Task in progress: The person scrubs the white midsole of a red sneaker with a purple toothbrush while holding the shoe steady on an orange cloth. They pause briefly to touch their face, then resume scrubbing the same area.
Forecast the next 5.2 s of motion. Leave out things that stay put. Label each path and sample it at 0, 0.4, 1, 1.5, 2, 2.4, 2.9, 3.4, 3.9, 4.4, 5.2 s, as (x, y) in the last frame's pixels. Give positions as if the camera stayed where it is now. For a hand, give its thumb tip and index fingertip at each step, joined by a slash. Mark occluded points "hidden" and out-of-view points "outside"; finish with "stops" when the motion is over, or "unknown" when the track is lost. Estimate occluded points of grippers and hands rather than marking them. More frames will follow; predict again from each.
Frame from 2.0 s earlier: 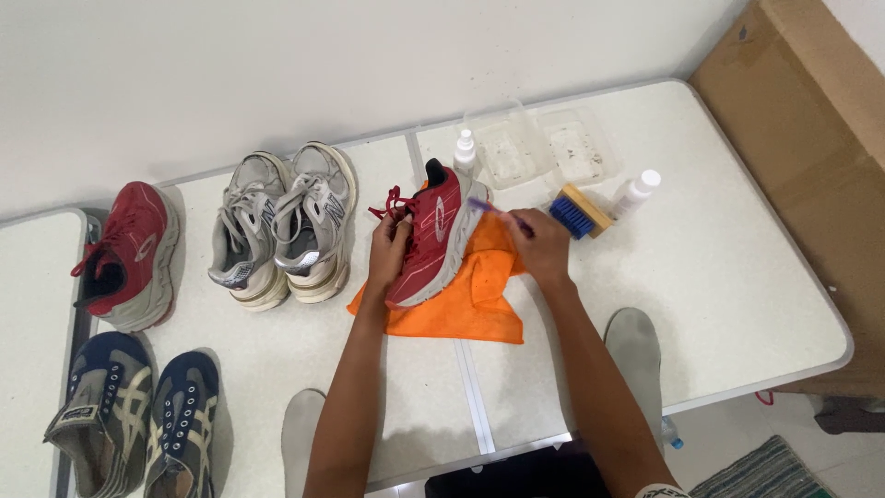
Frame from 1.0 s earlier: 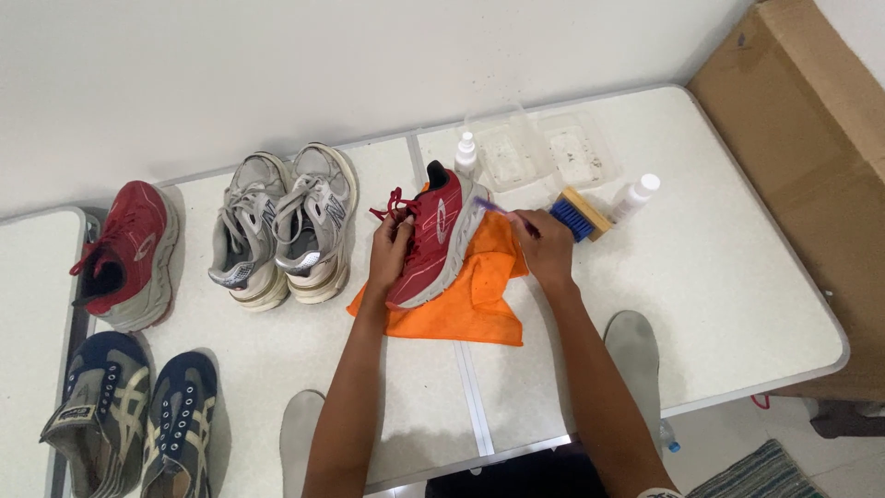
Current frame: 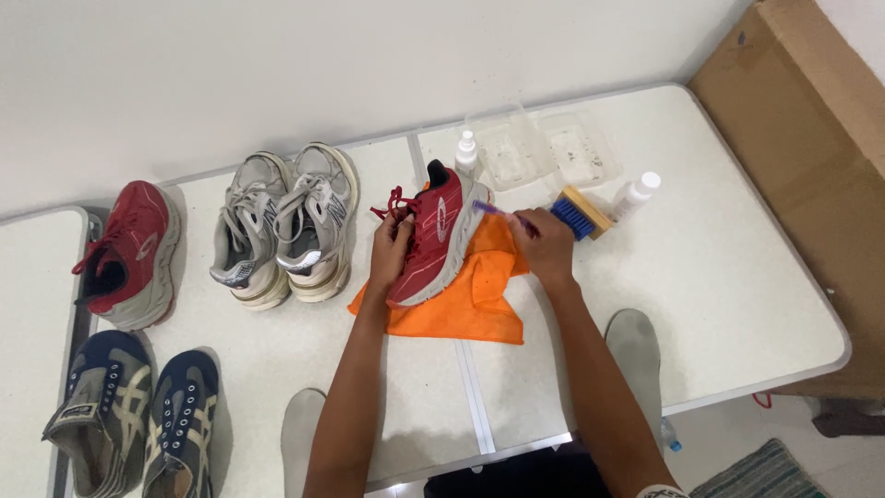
purple toothbrush: (503, 214) (504, 215) (503, 214) (488, 237) (495, 229) (502, 225) (492, 228) (492, 228) (502, 217) (492, 223) (494, 220)
right hand: (506, 218)/(512, 220) (514, 218)/(517, 230) (509, 214)/(518, 232) (491, 231)/(503, 251) (500, 229)/(506, 237) (501, 225)/(513, 234) (491, 224)/(506, 235) (490, 226)/(505, 236) (504, 217)/(514, 226) (491, 222)/(501, 232) (490, 220)/(500, 227)

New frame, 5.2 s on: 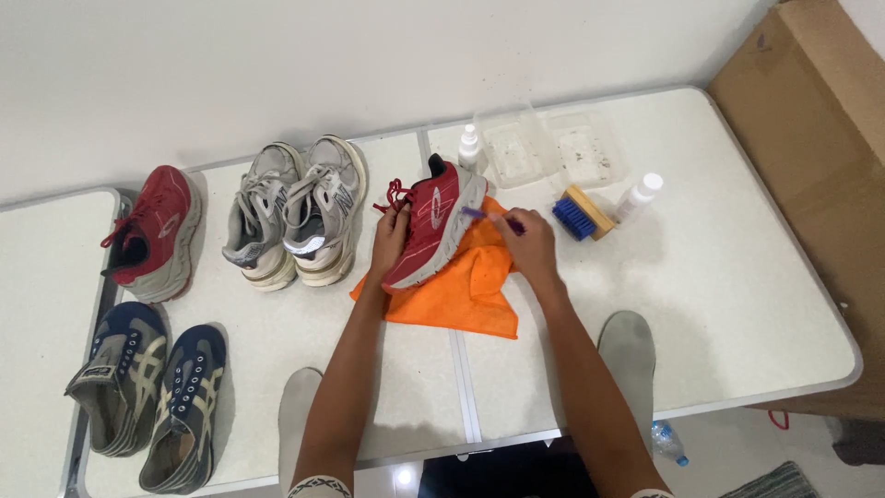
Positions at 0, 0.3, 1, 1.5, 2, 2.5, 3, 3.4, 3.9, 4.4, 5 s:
right hand: (488, 217)/(499, 225) (487, 220)/(496, 227) (493, 213)/(500, 224) (494, 215)/(502, 224) (488, 218)/(498, 224) (503, 212)/(512, 220) (479, 224)/(489, 232) (490, 217)/(498, 233) (509, 211)/(514, 220) (500, 213)/(507, 221) (509, 208)/(516, 219)

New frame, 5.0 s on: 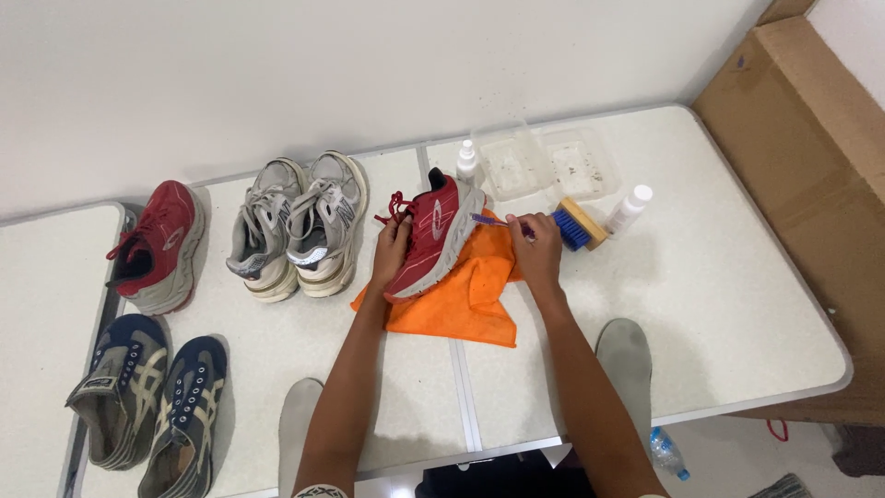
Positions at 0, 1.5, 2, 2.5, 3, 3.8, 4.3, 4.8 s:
purple toothbrush: (501, 224) (498, 227) (486, 234) (498, 231) (490, 235) (492, 233) (497, 233) (481, 243)
right hand: (507, 218)/(514, 228) (503, 223)/(508, 231) (480, 232)/(500, 239) (494, 226)/(506, 235) (485, 228)/(499, 238) (491, 228)/(498, 238) (494, 231)/(504, 236) (478, 237)/(482, 244)

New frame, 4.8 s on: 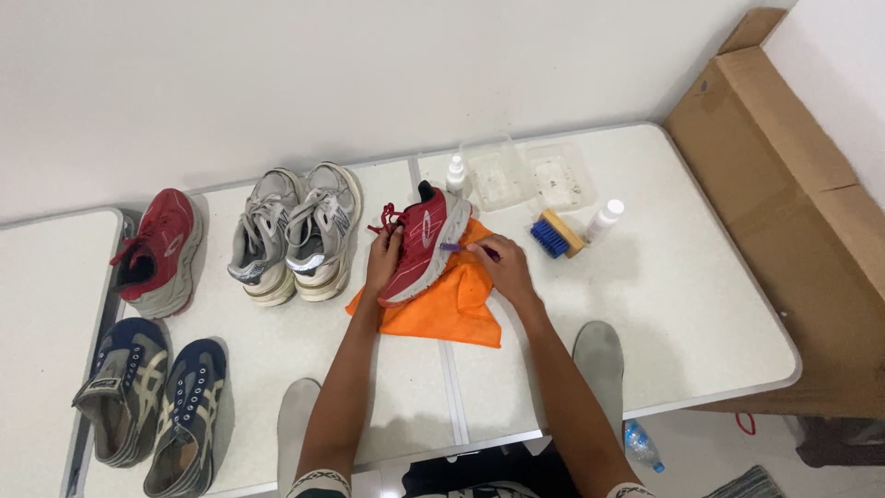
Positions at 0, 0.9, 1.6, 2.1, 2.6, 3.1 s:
red sneaker with white midsole: (426, 245) (432, 263) stops
purple toothbrush: (469, 249) (502, 229) (523, 255) (506, 266) (507, 262) (503, 272)
left hand: (402, 228)/(408, 238) (412, 236)/(405, 259) (417, 239)/(423, 246) stops
right hand: (467, 244)/(470, 250) (510, 230)/(504, 230) (523, 256)/(523, 256) (505, 265)/(507, 267) (506, 261)/(510, 265) (503, 270)/(507, 277)

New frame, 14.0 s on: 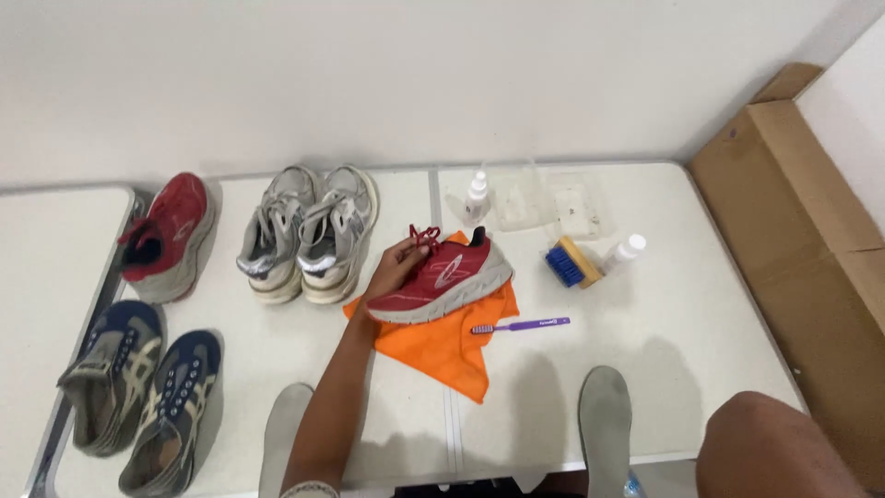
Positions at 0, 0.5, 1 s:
left hand: (431, 246)/(433, 241) (428, 246)/(433, 239) (431, 249)/(432, 261)

